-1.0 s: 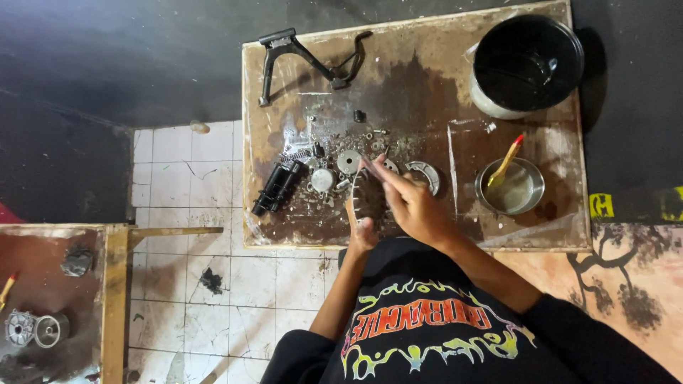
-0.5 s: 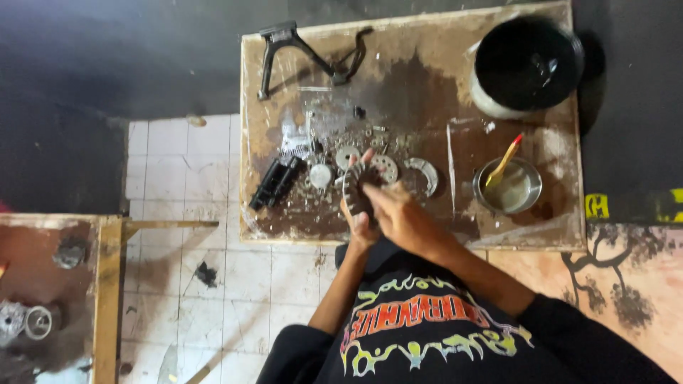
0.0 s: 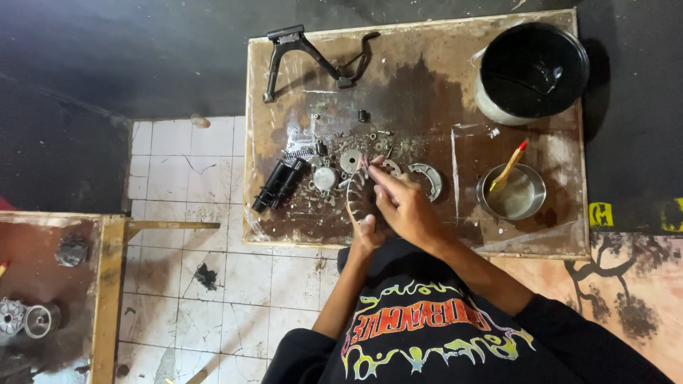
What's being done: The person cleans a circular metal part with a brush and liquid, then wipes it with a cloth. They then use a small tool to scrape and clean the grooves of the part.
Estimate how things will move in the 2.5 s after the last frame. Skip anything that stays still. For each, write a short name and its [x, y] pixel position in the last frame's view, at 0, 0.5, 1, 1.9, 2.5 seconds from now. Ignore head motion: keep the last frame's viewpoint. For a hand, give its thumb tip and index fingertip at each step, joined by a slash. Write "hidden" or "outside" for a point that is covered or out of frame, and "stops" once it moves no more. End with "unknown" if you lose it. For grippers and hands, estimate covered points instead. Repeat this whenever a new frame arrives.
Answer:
round finned metal pulley plate: [362, 197] [372, 199] [375, 209] [368, 188] [372, 194]
small flat scraping tool: [365, 166] [367, 168] [363, 171] [378, 159] [382, 167]
left hand: [373, 213]/[379, 178] [385, 220]/[355, 164] [392, 241]/[373, 178] [380, 198]/[376, 181] [358, 192]/[386, 175]
right hand: [378, 193]/[374, 168] [381, 192]/[374, 174] [380, 202]/[370, 172] [389, 181]/[388, 158] [392, 184]/[386, 162]

